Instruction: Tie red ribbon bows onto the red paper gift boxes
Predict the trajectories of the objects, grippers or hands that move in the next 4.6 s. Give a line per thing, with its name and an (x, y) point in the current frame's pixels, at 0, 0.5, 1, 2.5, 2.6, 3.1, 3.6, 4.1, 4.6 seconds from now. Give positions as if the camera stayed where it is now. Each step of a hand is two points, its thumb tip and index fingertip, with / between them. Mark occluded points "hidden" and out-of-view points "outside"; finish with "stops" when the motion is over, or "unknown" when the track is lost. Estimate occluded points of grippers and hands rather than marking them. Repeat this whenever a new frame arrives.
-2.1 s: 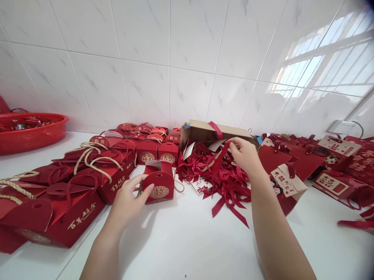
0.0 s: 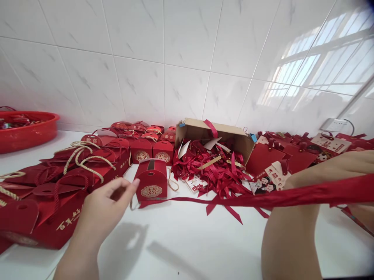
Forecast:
red gift box with gold rope handles: (151, 184) (153, 186) (156, 192) (155, 193) (155, 194) (159, 192) (168, 189) (168, 195) (164, 190)
long red satin ribbon: (240, 182) (291, 159) (256, 159) (205, 213) (205, 213) (212, 206) (195, 222) (195, 221) (197, 219)
left hand: (139, 187)/(130, 198) (157, 181)/(154, 183) (154, 190)/(160, 175) (159, 190)/(173, 185) (157, 189)/(172, 184) (155, 196)/(158, 188) (166, 195)/(166, 200) (162, 186)/(166, 193) (144, 179)/(159, 183)

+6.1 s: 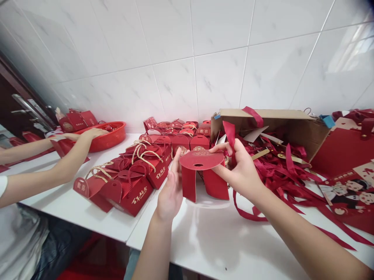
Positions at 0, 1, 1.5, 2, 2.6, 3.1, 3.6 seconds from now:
red gift box with gold rope handles: (203, 175) (205, 185) (214, 183) (215, 187) (214, 188) (211, 191) (216, 186)
long red satin ribbon: (241, 211) (247, 214) (249, 217) (251, 215) (253, 215) (254, 216) (258, 217)
left hand: (171, 166)/(182, 148) (161, 170)/(189, 154) (158, 171)/(188, 155) (146, 188)/(184, 154) (149, 188)/(185, 154) (154, 187)/(188, 154) (172, 174)/(195, 155)
right hand: (208, 163)/(226, 157) (211, 164)/(236, 157) (217, 157)/(236, 153) (221, 168)/(240, 157) (220, 169)/(243, 157) (214, 181)/(244, 162) (217, 160)/(247, 155)

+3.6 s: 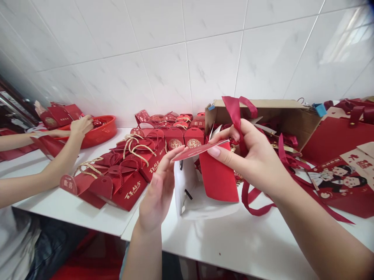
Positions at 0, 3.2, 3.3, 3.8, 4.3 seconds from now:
red gift box with gold rope handles: (206, 177) (223, 155) (220, 152) (216, 155) (217, 148)
long red satin ribbon: (248, 207) (243, 213) (241, 212) (239, 212) (238, 208)
left hand: (159, 167)/(185, 147) (177, 178)/(175, 150) (180, 182)/(179, 149) (200, 182)/(195, 152) (195, 170)/(196, 153)
right hand: (207, 151)/(239, 145) (220, 135)/(215, 144) (222, 131)/(213, 137) (220, 135)/(214, 139) (229, 123)/(228, 132)

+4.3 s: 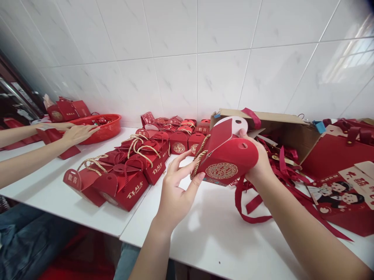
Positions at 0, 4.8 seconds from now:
red gift box with gold rope handles: (224, 154) (233, 188)
long red satin ribbon: (242, 214) (309, 110)
left hand: (203, 173)/(205, 157) (194, 204)/(168, 161)
right hand: (238, 132)/(235, 140) (264, 132)/(280, 152)

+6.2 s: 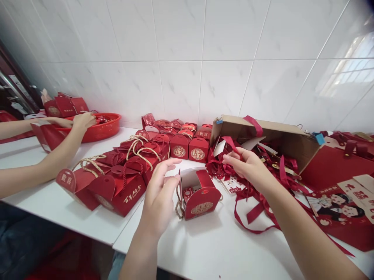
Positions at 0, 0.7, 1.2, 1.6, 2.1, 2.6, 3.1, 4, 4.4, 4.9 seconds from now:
red gift box with gold rope handles: (199, 194) (199, 194) (198, 193) (200, 198) (202, 199) (203, 199) (202, 199) (206, 198) (208, 197) (210, 197)
long red satin ribbon: (242, 224) (235, 231) (236, 232) (237, 231) (234, 229) (232, 229) (236, 227) (244, 226) (252, 232) (247, 226)
left hand: (177, 171)/(181, 162) (186, 183)/(192, 171) (188, 182)/(187, 162) (193, 191)/(199, 178) (197, 191)/(196, 183) (198, 192)/(201, 166) (196, 188)/(201, 170) (197, 183)/(202, 177) (201, 187)/(210, 181) (206, 184)/(213, 178)
right hand: (223, 153)/(234, 161) (207, 182)/(211, 182) (214, 188)/(216, 187) (220, 188)/(219, 186) (209, 186)/(217, 182) (207, 186)/(217, 181) (213, 182)/(220, 177) (226, 164)/(238, 180) (232, 168)/(235, 178) (228, 182)/(242, 193)

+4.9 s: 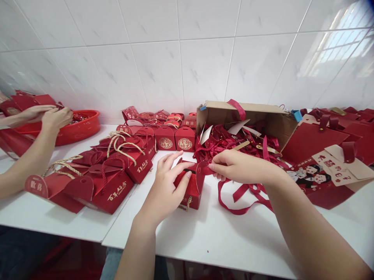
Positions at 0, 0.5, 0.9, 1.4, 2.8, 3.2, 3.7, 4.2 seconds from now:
red gift box with gold rope handles: (192, 185) (192, 185) (192, 185) (191, 185) (195, 195) (195, 196) (197, 196) (197, 192)
long red satin ribbon: (226, 206) (225, 207) (226, 208) (225, 207) (195, 184) (194, 186) (196, 190) (176, 169)
left hand: (188, 173)/(195, 166) (190, 173)/(196, 167) (191, 173)/(197, 168) (188, 172)/(193, 173) (182, 172)/(178, 165) (182, 172)/(179, 164) (182, 171)/(180, 165) (116, 157)/(104, 162)
right hand: (209, 168)/(222, 177) (206, 167)/(217, 176) (207, 174)/(220, 182) (205, 167)/(216, 178) (186, 170)/(192, 169) (185, 171)/(192, 171) (186, 174)/(191, 175) (213, 169)/(216, 171)

